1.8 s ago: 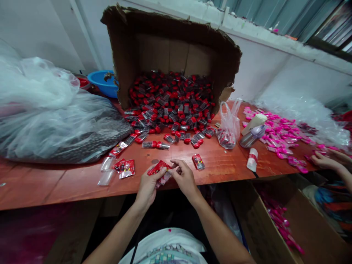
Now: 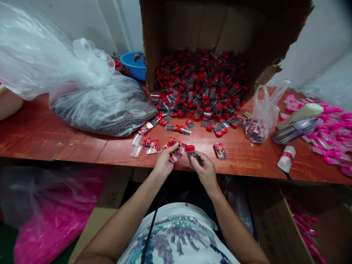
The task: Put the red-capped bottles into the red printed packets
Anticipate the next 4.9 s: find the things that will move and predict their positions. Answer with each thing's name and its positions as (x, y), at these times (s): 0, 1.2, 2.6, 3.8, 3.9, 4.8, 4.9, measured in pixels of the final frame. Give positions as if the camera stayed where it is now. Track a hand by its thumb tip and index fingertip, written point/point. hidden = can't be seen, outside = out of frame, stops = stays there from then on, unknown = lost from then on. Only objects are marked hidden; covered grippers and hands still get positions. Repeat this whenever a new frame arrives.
stack of red printed packets: (174, 150) (176, 148) (180, 149) (180, 155) (180, 155) (166, 154) (164, 154)
red-capped bottle: (192, 153) (191, 157) (198, 161) hidden hidden hidden hidden
red printed packet: hidden (180, 147) (184, 149) (187, 152) (187, 153) (213, 151) (213, 151)
left hand: (179, 144)/(177, 143) (188, 154)/(181, 146) (193, 159)/(186, 151) (192, 157)/(190, 154) (193, 158)/(190, 154) (170, 146)/(167, 147) (167, 146)/(164, 145)
right hand: (193, 159)/(191, 154) (191, 163)/(189, 154) (193, 164)/(193, 159) (193, 163)/(193, 155) (194, 162)/(193, 155) (182, 142)/(177, 138) (184, 137)/(182, 129)

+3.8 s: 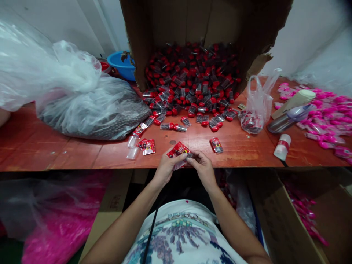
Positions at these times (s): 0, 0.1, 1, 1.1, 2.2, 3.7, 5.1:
stack of red printed packets: (175, 153) (175, 154) (161, 154) (160, 154) (164, 153) (174, 154) (158, 153)
red printed packet: (182, 150) (183, 151) (209, 147) stops
red-capped bottle: (180, 128) (180, 128) (180, 128) (176, 128) (175, 157) (187, 156) hidden
red printed packet: hidden hidden hidden hidden (168, 153) (182, 152) hidden
red-capped bottle: hidden hidden hidden hidden (191, 112) (191, 112) (185, 121)
left hand: (187, 155)/(185, 151) (188, 156)/(185, 152) (164, 146)/(162, 146) (162, 145)/(159, 145) (167, 143)/(164, 146) (186, 154)/(184, 152) (159, 143)/(156, 144)
right hand: (188, 160)/(188, 152) (189, 159)/(189, 153) (177, 140)/(172, 137) (179, 135)/(176, 128) (179, 161)/(176, 154) (190, 158)/(191, 154) (179, 128)/(182, 119)

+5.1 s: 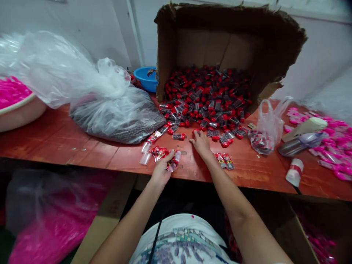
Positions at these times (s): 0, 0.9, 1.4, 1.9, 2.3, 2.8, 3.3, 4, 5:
stack of red printed packets: (173, 161) (179, 161) (178, 160) (181, 157) (184, 159) (182, 160) (186, 164) (185, 160) (182, 163)
red-capped bottle: (198, 133) (196, 164) (193, 165) (198, 164) (202, 169) (200, 168) hidden hidden hidden
red printed packet: hidden hidden (183, 161) (185, 156) (187, 159) (189, 159) (193, 164) (206, 160) (206, 160)
left hand: (174, 151)/(171, 151) (181, 152)/(180, 154) (185, 154)/(182, 154) (193, 161)/(187, 152) (197, 165)/(190, 154) (195, 164)/(189, 155) (198, 169)/(194, 164) (193, 158)/(189, 154) (184, 153)/(183, 154)
right hand: (192, 138)/(194, 130) (194, 168)/(193, 160) (193, 170)/(191, 161) (197, 170)/(196, 163) (198, 171)/(200, 166) (200, 171)/(200, 162) (197, 173)/(198, 165) (195, 161)/(192, 154) (224, 147)/(221, 144)

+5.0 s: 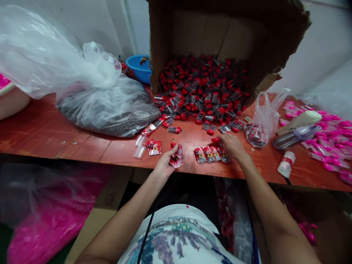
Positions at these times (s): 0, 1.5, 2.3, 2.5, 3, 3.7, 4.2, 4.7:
stack of red printed packets: (176, 156) (178, 150) (180, 151) (179, 152) (181, 151) (183, 154) (183, 158) (185, 158)
red-capped bottle: (218, 140) (193, 161) (196, 163) (197, 163) (199, 162) (197, 160) hidden hidden
red printed packet: hidden (183, 149) (185, 150) (185, 152) (189, 150) (193, 151) (191, 156) (204, 155)
left hand: (178, 146)/(177, 147) (190, 156)/(184, 150) (192, 157)/(187, 155) (191, 157)/(188, 151) (193, 160)/(189, 152) (196, 161)/(193, 155) (196, 164)/(194, 159) (193, 156)/(190, 151)
right hand: (220, 141)/(216, 138) (191, 167)/(191, 159) (191, 167)/(192, 159) (192, 167)/(192, 160) (196, 167)/(197, 160) (197, 166)/(200, 157) (194, 167)/(194, 160) (200, 159)/(201, 150)

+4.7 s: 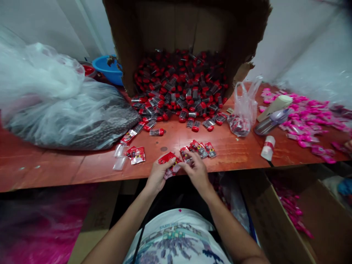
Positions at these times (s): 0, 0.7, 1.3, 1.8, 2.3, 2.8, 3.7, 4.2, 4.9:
stack of red printed packets: (169, 163) (160, 159) (163, 160) (162, 159) (160, 157) (160, 156) (162, 155) (164, 157) (167, 162)
red printed packet: (187, 156) (180, 154) stops
red-capped bottle: hidden (197, 126) (179, 156) (177, 160) (179, 160) (181, 163) (181, 163) hidden hidden
red printed packet: hidden hidden hidden hidden (163, 156) (164, 156) (165, 154) (168, 157) (184, 155)
left hand: (177, 159)/(174, 154) (162, 150)/(160, 150) (164, 149)/(163, 150) (166, 150)/(164, 152) (170, 154)/(167, 153) (171, 157)/(165, 154) (175, 160)/(169, 157) (175, 162)/(172, 158) (174, 159)/(171, 151)
right hand: (184, 161)/(185, 151) (200, 129)/(192, 125) (179, 164)/(178, 155) (175, 163)/(175, 157) (176, 164)/(176, 156) (176, 167)/(176, 157) (178, 165)/(179, 160) (178, 165)/(177, 153) (185, 160)/(186, 151)

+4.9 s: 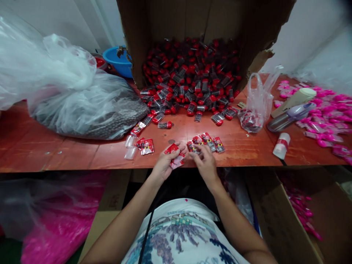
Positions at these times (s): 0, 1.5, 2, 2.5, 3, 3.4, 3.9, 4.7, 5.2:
stack of red printed packets: (175, 154) (172, 154) (169, 152) (170, 150) (169, 149) (168, 152) (163, 156) (146, 155) (156, 155)
red-capped bottle: (217, 119) (211, 140) (183, 158) (188, 157) (187, 156) (184, 154) hidden hidden hidden
red printed packet: hidden hidden (173, 147) (173, 148) (175, 149) (178, 150) (184, 148) (182, 147) (180, 146)
red-capped bottle: (165, 125) (165, 125) (165, 125) (165, 125) (165, 125) (165, 125) (165, 125) (161, 129) (172, 151)
left hand: (182, 152)/(179, 144) (174, 144)/(173, 146) (175, 144)/(172, 145) (182, 152)/(177, 145) (182, 153)/(178, 146) (180, 154)/(178, 150) (169, 152)/(166, 149) (148, 145)/(144, 145) (157, 144)/(154, 144)
right hand: (193, 153)/(194, 145) (214, 147)/(213, 138) (186, 162)/(184, 154) (188, 160)/(185, 152) (188, 161)/(186, 151) (184, 159)/(183, 148) (185, 153)/(187, 145) (153, 133)/(161, 130) (172, 158)/(173, 144)

